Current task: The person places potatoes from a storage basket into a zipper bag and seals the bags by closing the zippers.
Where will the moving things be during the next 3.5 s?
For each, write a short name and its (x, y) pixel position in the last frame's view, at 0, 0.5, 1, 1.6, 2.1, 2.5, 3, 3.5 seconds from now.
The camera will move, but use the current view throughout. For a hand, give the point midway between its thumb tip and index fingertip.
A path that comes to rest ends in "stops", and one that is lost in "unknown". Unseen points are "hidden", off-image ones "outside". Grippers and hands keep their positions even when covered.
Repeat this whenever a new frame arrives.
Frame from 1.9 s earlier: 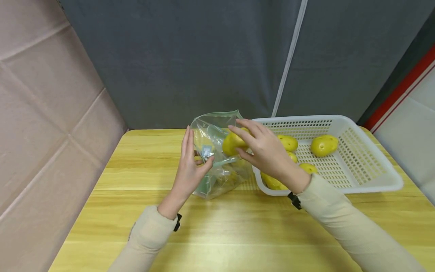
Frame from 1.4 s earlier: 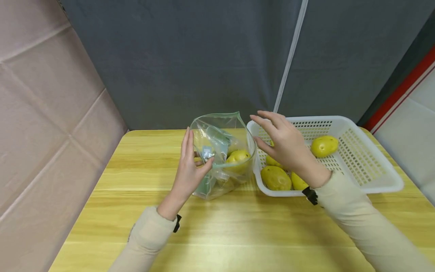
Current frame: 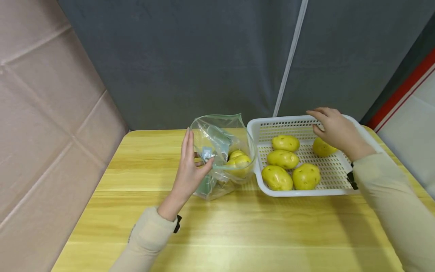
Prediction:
yellow potato: (326, 147) (326, 147) (326, 147) (326, 147) (326, 147) (323, 146) (322, 148) (319, 135)
right hand: (312, 119) (323, 123) (327, 133) (327, 143) (324, 145) (323, 146) (322, 147) (319, 137)

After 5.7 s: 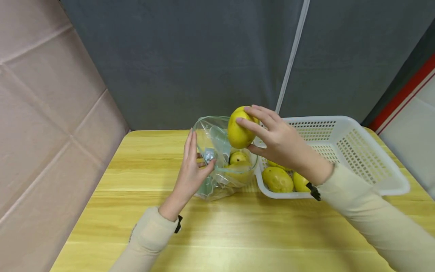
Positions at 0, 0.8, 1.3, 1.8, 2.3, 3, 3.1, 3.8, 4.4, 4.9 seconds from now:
yellow potato: (243, 127) (234, 146) (233, 153) stops
yellow potato: (302, 182) (302, 182) (302, 182) (302, 182) (302, 182) (302, 182) (306, 177) (304, 176) (306, 174) (310, 171)
right hand: (244, 135) (233, 150) (237, 146) (261, 140) (282, 153) (308, 170) (309, 171) (306, 181) (308, 179) (311, 176)

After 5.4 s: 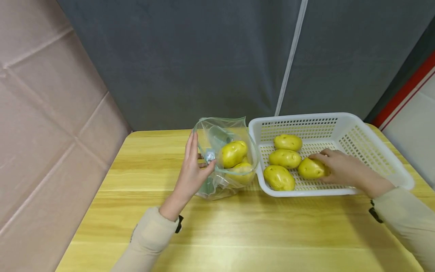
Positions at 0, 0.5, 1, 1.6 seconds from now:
yellow potato: (313, 168) (317, 157) (313, 141) hidden
right hand: (316, 171) (321, 161) (317, 145) unknown

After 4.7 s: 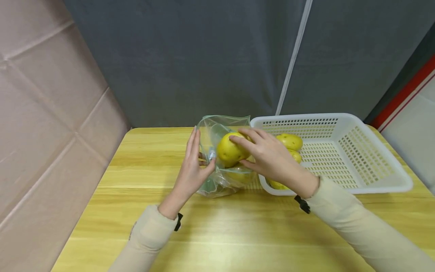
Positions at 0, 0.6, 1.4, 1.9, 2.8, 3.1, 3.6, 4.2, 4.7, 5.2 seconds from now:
right hand: (235, 151) (239, 150) (268, 143) (277, 154) (288, 158) (291, 158) (293, 159) (290, 162) stops

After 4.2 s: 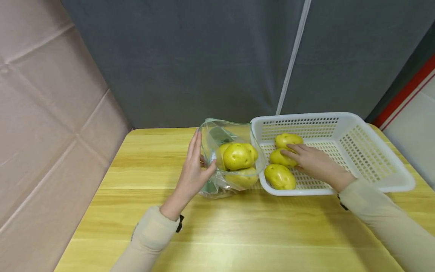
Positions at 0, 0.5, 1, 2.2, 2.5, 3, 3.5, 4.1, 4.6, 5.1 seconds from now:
yellow potato: (285, 158) (285, 158) (286, 158) (288, 158) (288, 157) (289, 152) (292, 142) (286, 129) (267, 128) (245, 137)
right hand: (290, 162) (290, 162) (288, 163) (290, 167) (290, 165) (292, 159) (295, 150) (288, 139) (269, 139) (248, 147)

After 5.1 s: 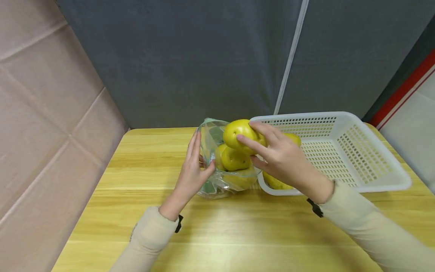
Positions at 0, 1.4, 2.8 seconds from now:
yellow potato: (243, 137) (231, 142) (227, 133)
right hand: (246, 147) (233, 153) unknown

